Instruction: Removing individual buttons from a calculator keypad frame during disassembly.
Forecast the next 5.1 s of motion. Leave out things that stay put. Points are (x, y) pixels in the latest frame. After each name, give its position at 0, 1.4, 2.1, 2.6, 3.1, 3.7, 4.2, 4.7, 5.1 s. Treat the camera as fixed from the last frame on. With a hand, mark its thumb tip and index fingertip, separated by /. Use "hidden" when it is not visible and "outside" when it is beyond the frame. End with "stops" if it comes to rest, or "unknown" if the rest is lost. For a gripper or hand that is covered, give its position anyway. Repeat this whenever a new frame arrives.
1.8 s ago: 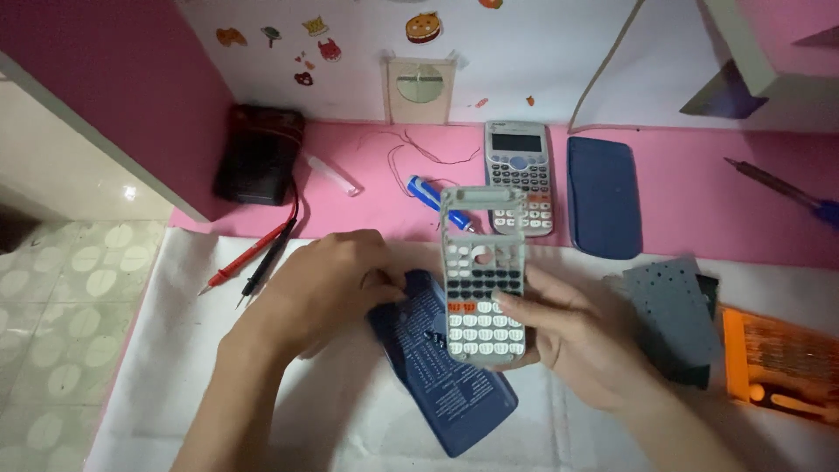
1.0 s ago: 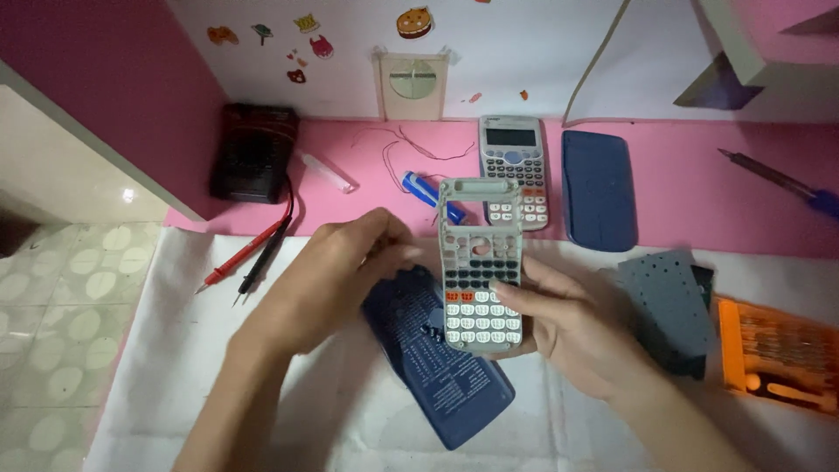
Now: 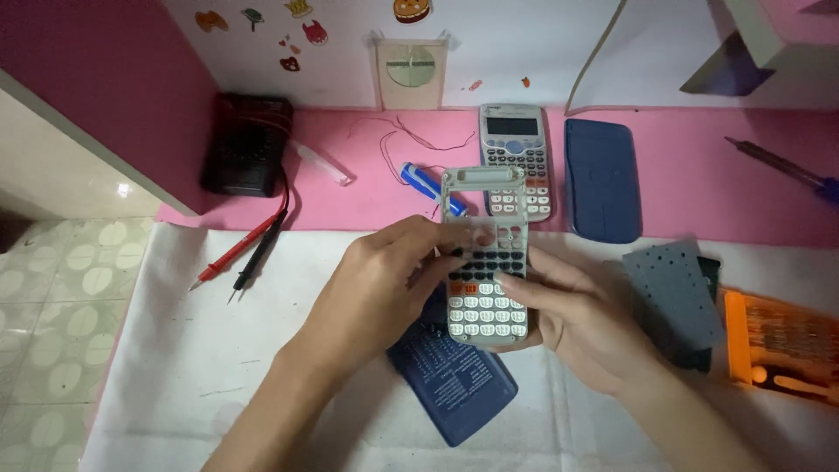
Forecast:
gray calculator keypad frame: (486, 257) (546, 218) (555, 213) (531, 235) (507, 255) (513, 260) (512, 258) (513, 258) (503, 259)
small black calculator button: (458, 252) (493, 314) (481, 275) (472, 243) hidden hidden hidden hidden hidden
left hand: (453, 259)/(476, 234) (422, 233)/(438, 223) (481, 256)/(488, 255) (460, 241)/(478, 231) (468, 260)/(486, 247) (480, 261)/(499, 247) (477, 265)/(499, 246) (485, 276)/(497, 256) (490, 282)/(505, 246)
right hand: (503, 281)/(482, 240) (564, 244)/(540, 197) (572, 234)/(547, 194) (550, 254)/(520, 216) (530, 277)/(498, 230) (535, 276)/(497, 233) (533, 275)/(496, 238) (534, 276)/(494, 238) (525, 277)/(490, 244)

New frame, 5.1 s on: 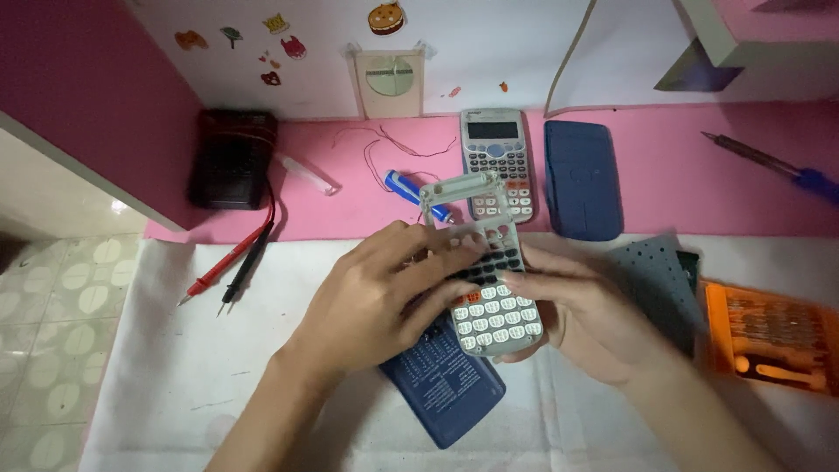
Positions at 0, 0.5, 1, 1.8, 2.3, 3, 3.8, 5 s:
left hand: (466, 287)/(479, 251) (469, 294)/(474, 260) (465, 292)/(460, 265) (423, 340)/(433, 322) (422, 332)/(430, 334) (404, 243)/(401, 243) (406, 236)/(404, 230) (422, 248)/(420, 238)
right hand: (504, 281)/(472, 249) (505, 279)/(472, 249) (503, 280)/(473, 245) (512, 275)/(481, 238) (503, 276)/(471, 238) (506, 275)/(475, 240) (505, 275)/(477, 238) (506, 277)/(480, 234)

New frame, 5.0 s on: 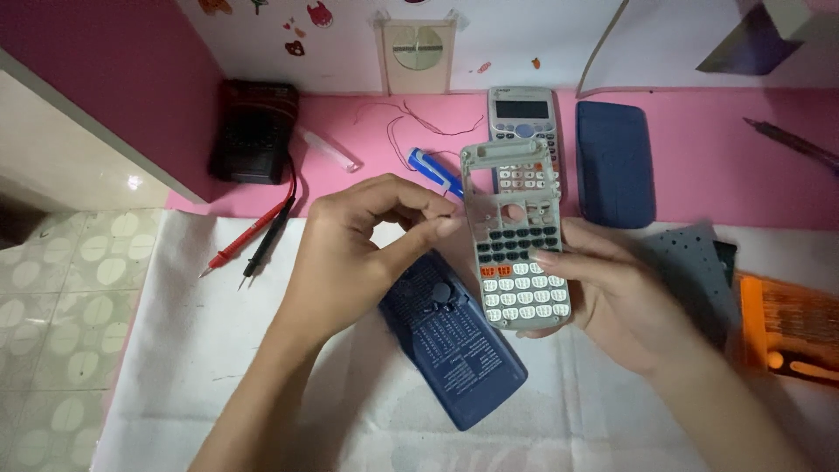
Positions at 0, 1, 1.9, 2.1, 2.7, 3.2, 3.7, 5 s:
gray calculator keypad frame: (516, 235) (519, 240) (521, 246) (521, 246) (509, 253) (512, 255) (512, 255) (532, 241)
small black calculator button: (443, 216) (480, 247) (487, 251) (488, 252) hidden hidden hidden hidden
left hand: (455, 224)/(452, 214) (481, 257)/(477, 240) (499, 268)/(489, 250) (498, 267)/(483, 242) (493, 256)/(452, 229) (489, 252)/(453, 201) (486, 256)/(477, 228) (421, 310)/(431, 301)
right hand: (537, 259)/(507, 215) (539, 257)/(508, 227) (524, 267)/(502, 242) (524, 266)/(502, 244) (511, 273)/(487, 250) (509, 271)/(477, 242) (510, 275)/(482, 246) (525, 262)/(496, 229)

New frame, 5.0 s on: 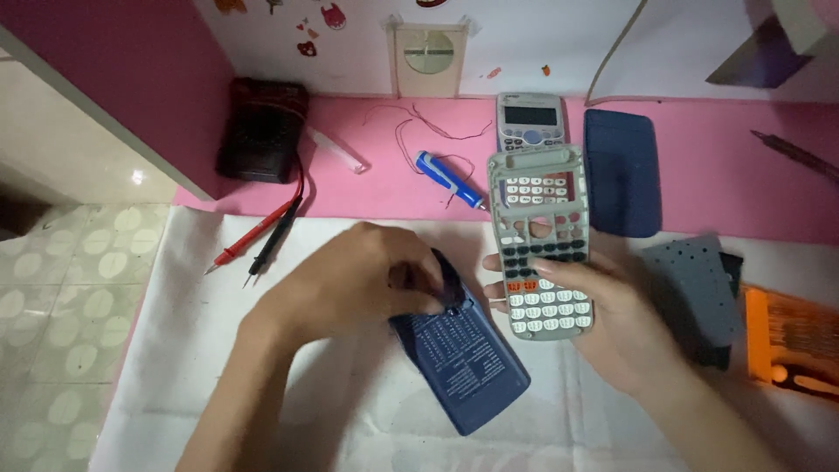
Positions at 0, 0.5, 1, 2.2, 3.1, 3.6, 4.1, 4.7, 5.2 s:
gray calculator keypad frame: (541, 243) (534, 250) (534, 250) (534, 250) (533, 252) stops
small black calculator button: hidden hidden hidden (471, 215) (497, 236) (510, 246) (511, 248) hidden hidden
left hand: (430, 308)/(439, 299) (439, 320)/(443, 308) (443, 250)/(419, 264) (462, 215)/(481, 221) (475, 222)/(473, 209) (494, 249)/(505, 241) (493, 258)/(502, 237) (486, 245)/(474, 227) (495, 251)/(471, 220)
right hand: (535, 263)/(505, 230) (530, 270)/(494, 247) (527, 274)/(492, 251) (526, 271)/(503, 224) (530, 267)/(493, 237) (526, 269)/(500, 238) (528, 272)/(510, 250) stops

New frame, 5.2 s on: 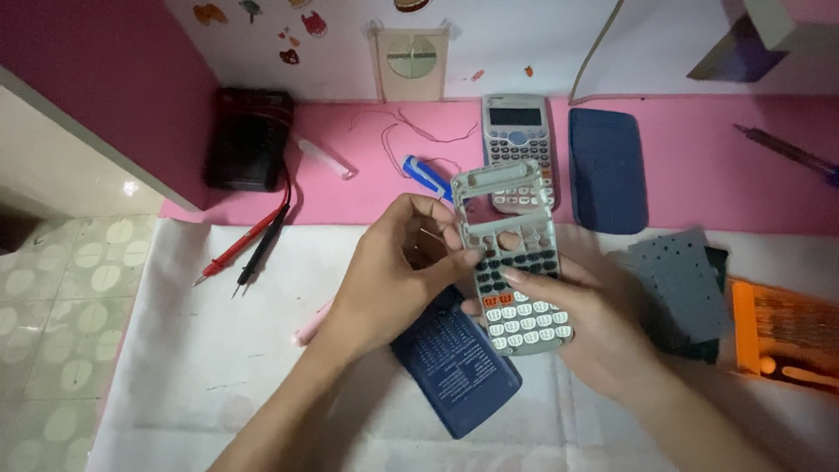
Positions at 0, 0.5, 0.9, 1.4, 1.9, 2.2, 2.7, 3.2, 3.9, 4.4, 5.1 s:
gray calculator keypad frame: (513, 258) (508, 258) (506, 259) (512, 255) (524, 247) (524, 246) (524, 246) (521, 249) stops
left hand: (478, 255)/(453, 224) (464, 264)/(450, 225) (455, 267)/(445, 226) (454, 265)/(444, 221) (383, 228)/(402, 204) (388, 220)/(383, 231) (420, 275)/(392, 275) (439, 324)/(441, 311) (432, 306)/(447, 289) (434, 294)/(440, 287) (432, 295)/(434, 294)
right hand: (510, 275)/(494, 247) (499, 274)/(471, 249) (498, 275)/(468, 241) (507, 276)/(492, 252) (520, 263)/(500, 224) (520, 265)/(498, 224) (520, 265)/(494, 223) (519, 264)/(499, 229) (512, 270)/(486, 235) stops

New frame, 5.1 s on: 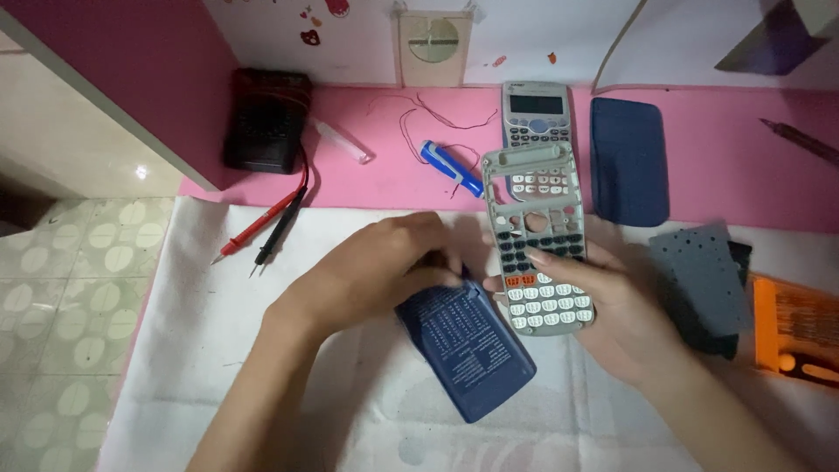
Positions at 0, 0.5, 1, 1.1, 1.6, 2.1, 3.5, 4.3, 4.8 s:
gray calculator keypad frame: (539, 240) (534, 242) (532, 247) (531, 246) (532, 246) (531, 248) (522, 255) stops
small black calculator button: hidden hidden (475, 213) (483, 218) (476, 211) hidden (505, 250) (509, 257) (508, 256)
left hand: (450, 280)/(453, 280) (454, 210)/(467, 204) (471, 227)/(498, 201) (477, 238)/(505, 204) (470, 221)/(494, 200) (448, 183)/(478, 187) (507, 252)/(523, 232) (496, 255)/(503, 250) (495, 251)/(501, 253)
right hand: (532, 255)/(507, 223) (527, 258)/(498, 234) (526, 263)/(503, 237) (527, 262)/(507, 236) (523, 259)/(488, 235) (524, 265)/(510, 238) (514, 267)/(488, 243) (521, 268)/(499, 252) (516, 271)/(494, 248)

